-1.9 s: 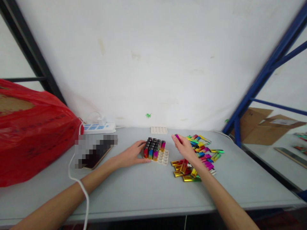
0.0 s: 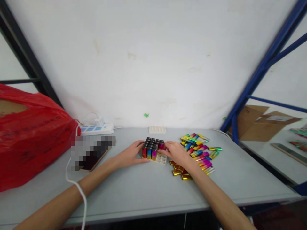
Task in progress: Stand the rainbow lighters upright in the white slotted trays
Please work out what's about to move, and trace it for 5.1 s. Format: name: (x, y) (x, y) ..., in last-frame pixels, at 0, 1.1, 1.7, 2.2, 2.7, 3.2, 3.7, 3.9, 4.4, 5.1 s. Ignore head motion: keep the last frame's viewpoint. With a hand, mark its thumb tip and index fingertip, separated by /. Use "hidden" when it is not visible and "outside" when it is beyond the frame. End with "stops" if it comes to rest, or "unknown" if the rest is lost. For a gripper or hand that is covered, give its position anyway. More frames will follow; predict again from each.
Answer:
blue and gold lighter: hidden (179, 135) (177, 138) (176, 142) (169, 146) (162, 149) stops
green and gold lighter: hidden (172, 148) (172, 148) (172, 148) (171, 148) (171, 148) (170, 148) (171, 139) (177, 137) (174, 141)
right hand: (159, 148)/(165, 151) (179, 134)/(177, 136) (171, 135)/(171, 142) (174, 133)/(175, 146) (166, 142)/(169, 145) (157, 151)/(164, 152) (172, 148)/(173, 145) (171, 142)/(172, 141) (175, 132)/(175, 136) (171, 135)/(173, 146)

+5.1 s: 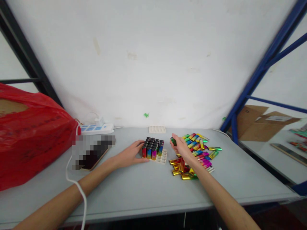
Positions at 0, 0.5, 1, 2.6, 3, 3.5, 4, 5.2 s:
green and gold lighter: (174, 141) (166, 150) (160, 153) (159, 152) (159, 152) (159, 152) (159, 152) hidden
silver and gold lighter: hidden hidden hidden hidden (191, 133) (180, 133) (175, 138) (159, 154)
right hand: (170, 135)/(173, 146) (163, 144)/(167, 146) (158, 154)/(164, 153) unknown

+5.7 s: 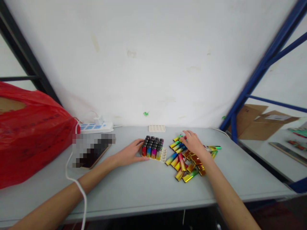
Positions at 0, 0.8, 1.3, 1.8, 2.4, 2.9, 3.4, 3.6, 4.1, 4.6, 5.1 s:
blue and gold lighter: (184, 139) (180, 134) (176, 139) (170, 141) (166, 144) stops
green and gold lighter: (177, 139) (177, 139) (177, 139) (177, 139) (177, 139) (177, 139) (176, 137) (178, 130) (181, 131) (177, 137) (171, 142)
right hand: (181, 137)/(182, 132) (177, 133)/(178, 129) (169, 137)/(176, 145) (166, 138)/(169, 144) (164, 143)/(168, 146) (177, 135)/(173, 133) (178, 138)/(177, 138) (179, 131)/(178, 132) (176, 129)/(176, 133) (171, 134)/(176, 142) (169, 136)/(172, 142)

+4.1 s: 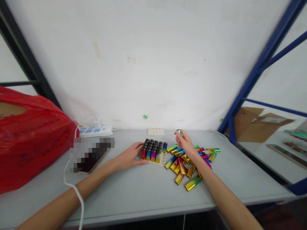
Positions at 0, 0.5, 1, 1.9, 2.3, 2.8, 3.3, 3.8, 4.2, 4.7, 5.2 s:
green and gold lighter: (180, 134) (177, 140) (170, 145) (165, 150) (165, 150) (165, 150) (165, 150) (165, 150) (165, 150) hidden hidden
green and gold lighter: (172, 148) (172, 148) (172, 148) (172, 148) (173, 147) (181, 138) (178, 138) (177, 142) (171, 143) (165, 152) (164, 153)
right hand: (176, 132)/(176, 136) (171, 137)/(176, 145) (169, 139)/(171, 145) (171, 142)/(170, 146) (174, 148)/(171, 147) (177, 136)/(177, 136) (172, 136)/(174, 141) (171, 139)/(177, 146) (168, 140)/(170, 146) (163, 152)/(164, 149) (180, 142)/(176, 140)

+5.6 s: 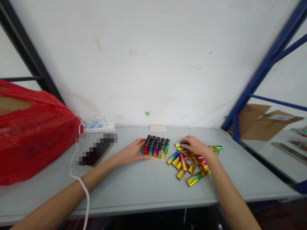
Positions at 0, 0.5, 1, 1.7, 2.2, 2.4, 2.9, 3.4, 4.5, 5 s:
blue and gold lighter: (181, 145) (179, 137) (180, 133) (182, 136) (178, 136) (173, 145) (167, 151) stops
red and gold lighter: hidden hidden hidden hidden hidden (190, 143) (190, 143) (190, 143) (182, 134) (180, 133)
right hand: (182, 145)/(180, 143) (179, 139)/(179, 137) (177, 133)/(178, 133) (175, 133)/(182, 142) (174, 134)/(174, 139) (170, 140)/(171, 143) (166, 151)/(165, 149) (163, 154)/(162, 151) (177, 133)/(178, 133) (177, 130)/(176, 136)

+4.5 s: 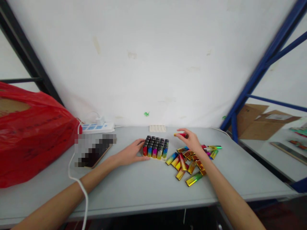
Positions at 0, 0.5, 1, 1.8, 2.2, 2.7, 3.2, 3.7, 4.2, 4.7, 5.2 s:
white slotted tray with lighters: (155, 153) (155, 153) (155, 153) (155, 153) (155, 153) (155, 153) (155, 153) (156, 136) (161, 131) stops
empty white slotted tray: (157, 128) (157, 128) (157, 128) (157, 128) (157, 128) (157, 128) (156, 129) (173, 130) (156, 149) (158, 149) (159, 149)
silver and gold lighter: (159, 153) (159, 153) (159, 153) (159, 153) (159, 153) (159, 153) (159, 153) (160, 136) (165, 130) stops
red and gold lighter: (181, 135) (179, 133) (177, 140) (165, 153) (166, 154) (164, 153) (164, 154) (164, 136) (168, 129) stops
blue and gold lighter: (182, 149) (182, 149) (182, 149) (182, 149) (182, 149) (182, 149) (182, 149) (182, 149) (181, 145) (180, 140) (177, 129)
left hand: (150, 159)/(150, 145) (150, 159)/(150, 145) (149, 159)/(150, 145) (150, 159)/(151, 145) (150, 159)/(150, 145) (150, 159)/(150, 144) (150, 159)/(151, 144) (153, 142)/(150, 136) (156, 136)/(151, 128) (148, 153)/(146, 147) (154, 155)/(154, 141)
right hand: (176, 134)/(177, 133) (176, 130)/(175, 136) (173, 132)/(176, 143) (164, 152)/(168, 151) (165, 153)/(171, 153) (164, 156)/(171, 155) (159, 131)/(158, 129) (178, 137)/(176, 135) (169, 148)/(165, 144) (179, 142)/(176, 140) (174, 127)/(176, 132)

